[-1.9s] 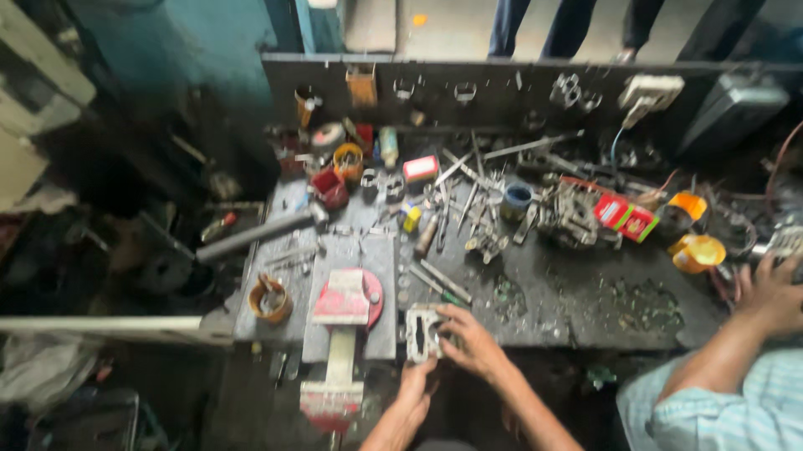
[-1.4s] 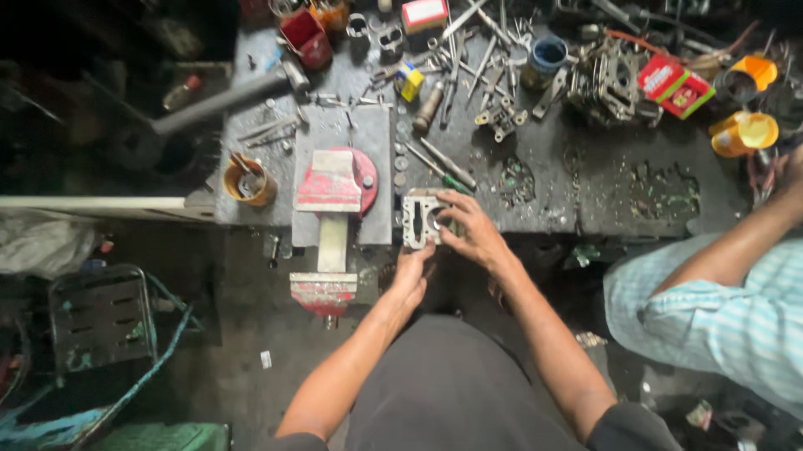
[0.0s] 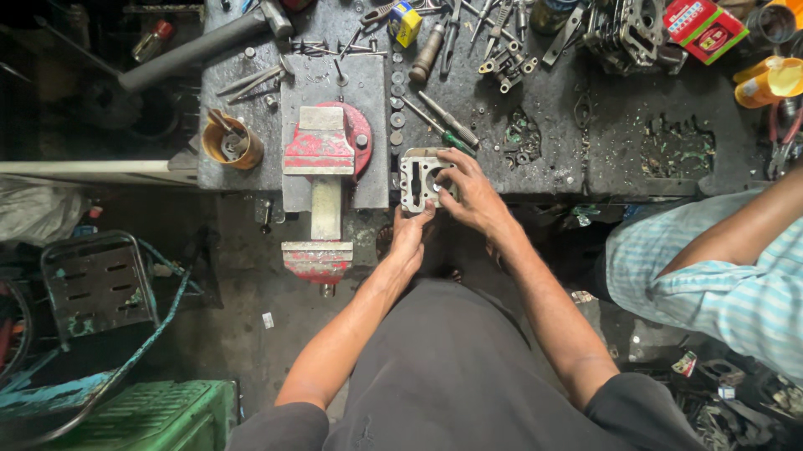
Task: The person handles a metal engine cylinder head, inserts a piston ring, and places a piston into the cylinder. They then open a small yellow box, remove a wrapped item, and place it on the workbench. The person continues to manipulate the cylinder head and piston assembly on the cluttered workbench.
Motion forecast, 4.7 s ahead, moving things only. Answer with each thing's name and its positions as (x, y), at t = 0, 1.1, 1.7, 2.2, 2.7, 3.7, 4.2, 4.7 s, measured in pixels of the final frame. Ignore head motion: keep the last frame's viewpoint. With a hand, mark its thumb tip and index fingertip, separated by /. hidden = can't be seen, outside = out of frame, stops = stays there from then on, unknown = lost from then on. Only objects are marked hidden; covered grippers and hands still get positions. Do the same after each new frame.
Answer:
right hand: (443, 195)/(442, 182) (443, 193)/(441, 181) (442, 192)/(440, 181) (442, 192)/(440, 181) (439, 195)/(438, 177) (445, 170)/(453, 156) (442, 185)/(448, 177) (445, 200)/(438, 184)

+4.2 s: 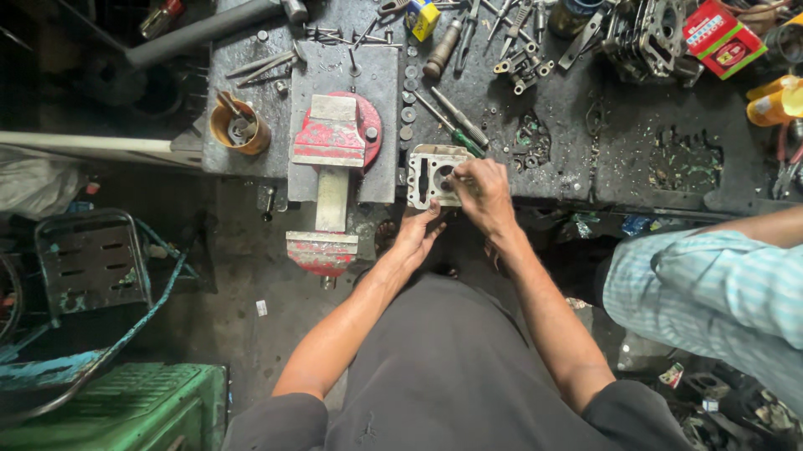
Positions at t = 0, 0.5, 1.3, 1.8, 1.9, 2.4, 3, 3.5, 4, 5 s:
right hand: (452, 183)/(458, 174) (454, 197)/(448, 181) (452, 202)/(450, 187) (444, 192)/(448, 181) stops

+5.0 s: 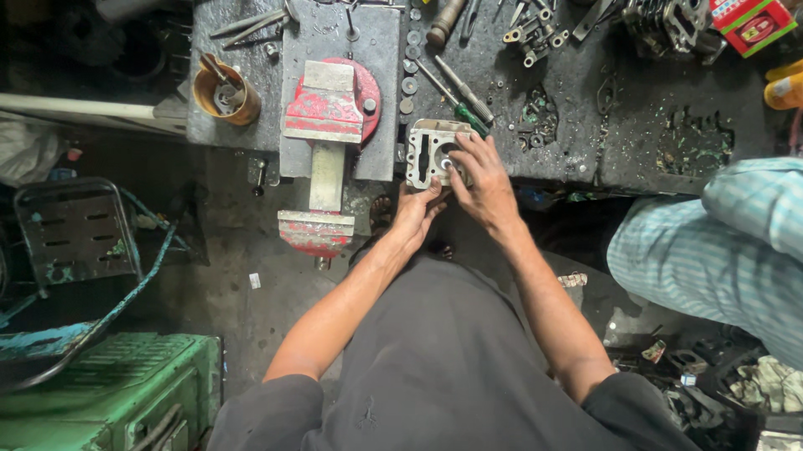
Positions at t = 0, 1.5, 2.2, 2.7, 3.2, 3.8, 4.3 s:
left hand: (441, 179)/(439, 173) (441, 180)/(439, 171) (441, 193)/(435, 177) (465, 160)/(460, 142) (444, 165)/(439, 151) (446, 179)/(421, 168) (445, 179)/(421, 168)

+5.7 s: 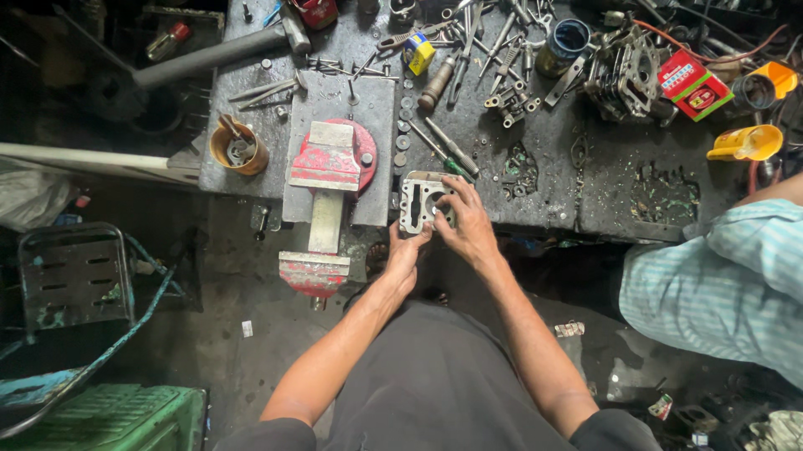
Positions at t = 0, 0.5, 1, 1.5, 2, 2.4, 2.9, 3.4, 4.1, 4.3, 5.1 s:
silver metal cylinder head: (427, 203) (428, 203) (436, 201) (439, 202) (441, 200) (432, 200) (428, 198) (444, 166) (444, 166) (444, 166) (456, 159)
small steel engine valve: (437, 209) (438, 209) (409, 163) (379, 115) (369, 102) stops
left hand: (431, 225)/(409, 215) (429, 226)/(409, 217) (433, 225)/(411, 216) (438, 227)/(416, 215) (437, 226)/(417, 215) (419, 229)/(402, 217) (421, 227)/(395, 214) (447, 213)/(440, 200) (485, 258)/(465, 229) (481, 230)/(467, 203) (476, 149)/(462, 134)
right hand: (439, 215)/(442, 206) (439, 216)/(442, 206) (491, 150)/(492, 143) (378, 118)/(382, 112) (398, 89)/(401, 86) (487, 213)/(484, 206) (453, 268)/(465, 237) (451, 262)/(443, 248) (475, 283)/(469, 281) (474, 262)/(468, 261) (458, 14)/outside

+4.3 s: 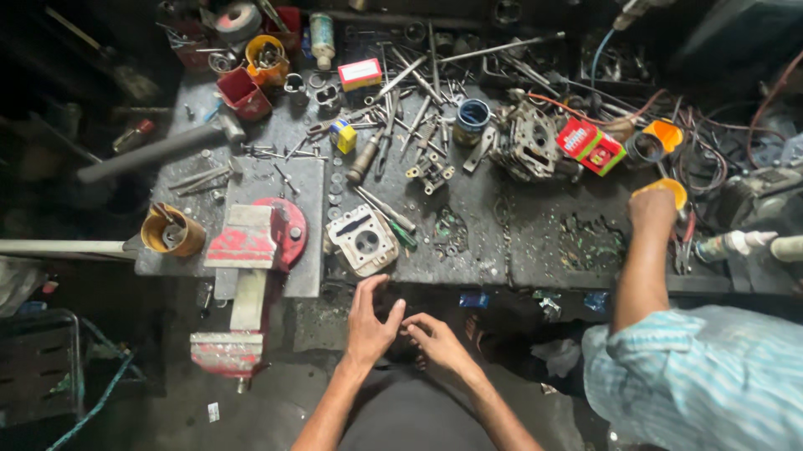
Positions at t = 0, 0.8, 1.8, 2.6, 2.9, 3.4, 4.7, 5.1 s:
silver metal cylinder head: (363, 241) (385, 232) (425, 188) stops
yellow box with red and white end: (360, 74) (360, 74) (429, 205) (390, 213) (311, 351) stops
small yellow and blue box: (343, 135) (343, 135) (345, 135) (383, 249) (326, 374) outside outside hidden
left hand: (399, 303)/(382, 277) (392, 223)/(379, 210) (342, 139)/(336, 109) (363, 220)/(388, 212) (312, 368)/(302, 358) outside outside outside
right hand: (409, 330)/(405, 328) (365, 105)/(364, 76) (442, 223)/(448, 206) (436, 254)/(453, 234) (399, 289)/(407, 272) (322, 382)/(326, 360) (216, 450)/(235, 420) (260, 438)/(282, 402)

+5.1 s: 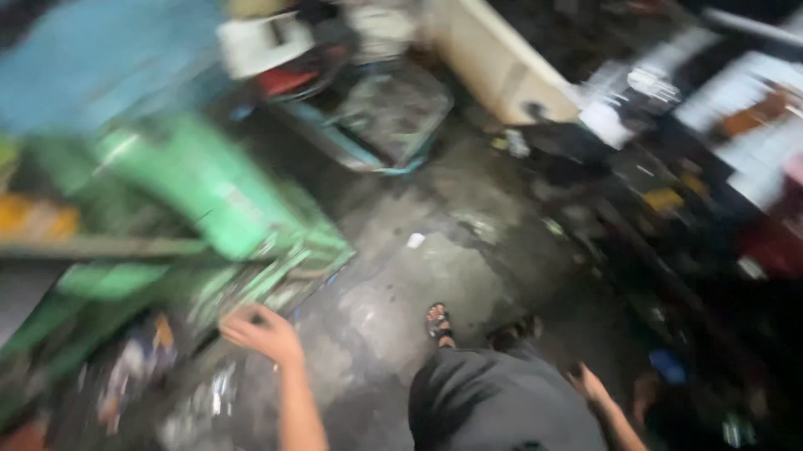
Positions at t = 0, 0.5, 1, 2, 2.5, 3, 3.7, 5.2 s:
left hand: (256, 303)/(243, 308) (498, 413)/(491, 415) (608, 419)/(587, 408) outside outside outside outside outside
right hand: (539, 353)/(560, 338) (620, 428)/(624, 420) outside outside outside outside outside outside

